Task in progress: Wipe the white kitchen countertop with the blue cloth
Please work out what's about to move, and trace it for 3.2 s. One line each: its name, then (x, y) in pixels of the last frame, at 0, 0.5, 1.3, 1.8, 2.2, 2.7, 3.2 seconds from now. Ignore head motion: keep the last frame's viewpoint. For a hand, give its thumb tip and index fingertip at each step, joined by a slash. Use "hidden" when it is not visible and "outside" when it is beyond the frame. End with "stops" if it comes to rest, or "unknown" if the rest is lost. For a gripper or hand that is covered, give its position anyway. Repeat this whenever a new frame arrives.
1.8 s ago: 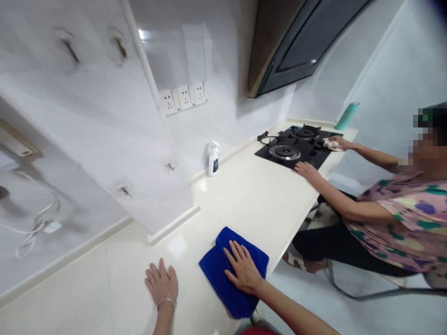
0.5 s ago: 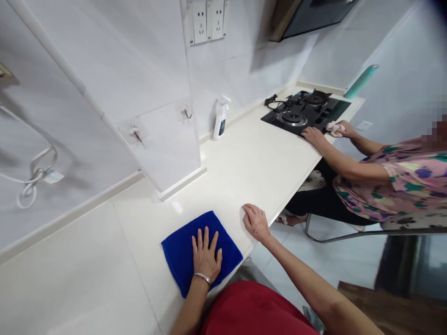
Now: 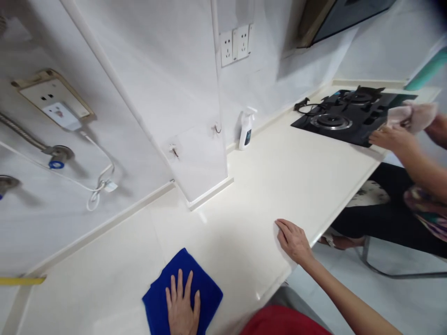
blue cloth: (182, 294) (171, 252) (161, 209) (167, 218) (179, 244) (183, 268) (165, 222)

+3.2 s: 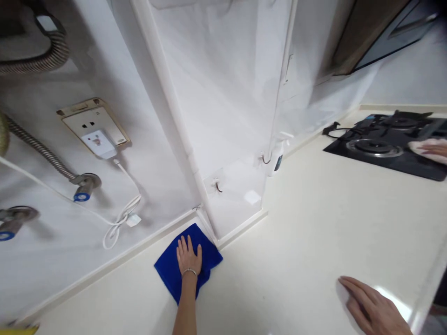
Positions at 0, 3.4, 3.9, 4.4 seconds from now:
blue cloth: (187, 262) outside outside outside
left hand: (198, 246)/(188, 237) outside outside outside

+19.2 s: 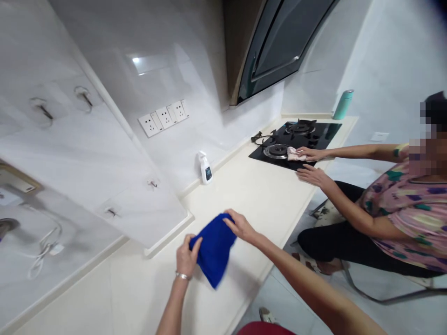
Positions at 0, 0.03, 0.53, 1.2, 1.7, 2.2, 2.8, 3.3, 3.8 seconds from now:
blue cloth: (214, 248) (209, 238) (217, 272) (213, 256) (264, 239) (235, 298) outside outside outside
left hand: (201, 241)/(199, 241) (197, 237)/(194, 236) (213, 298)/(212, 293) (210, 277)/(209, 260) (177, 296)/(173, 281) unknown
right hand: (225, 221)/(222, 219) (223, 217)/(220, 214) (240, 266)/(239, 265) (214, 269)/(207, 254) (267, 244)/(257, 231) (238, 311)/(224, 285) outside outside outside

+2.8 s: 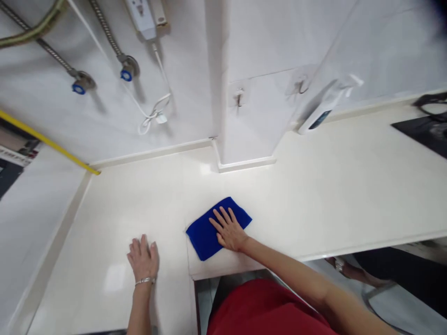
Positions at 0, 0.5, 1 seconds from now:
blue cloth: (218, 228) (221, 256) (173, 259)
left hand: (154, 242)/(146, 235) (141, 251)/(131, 244) (141, 252)/(131, 245)
right hand: (218, 236)/(210, 219) (227, 268)/(209, 254) (174, 266)/(161, 253)

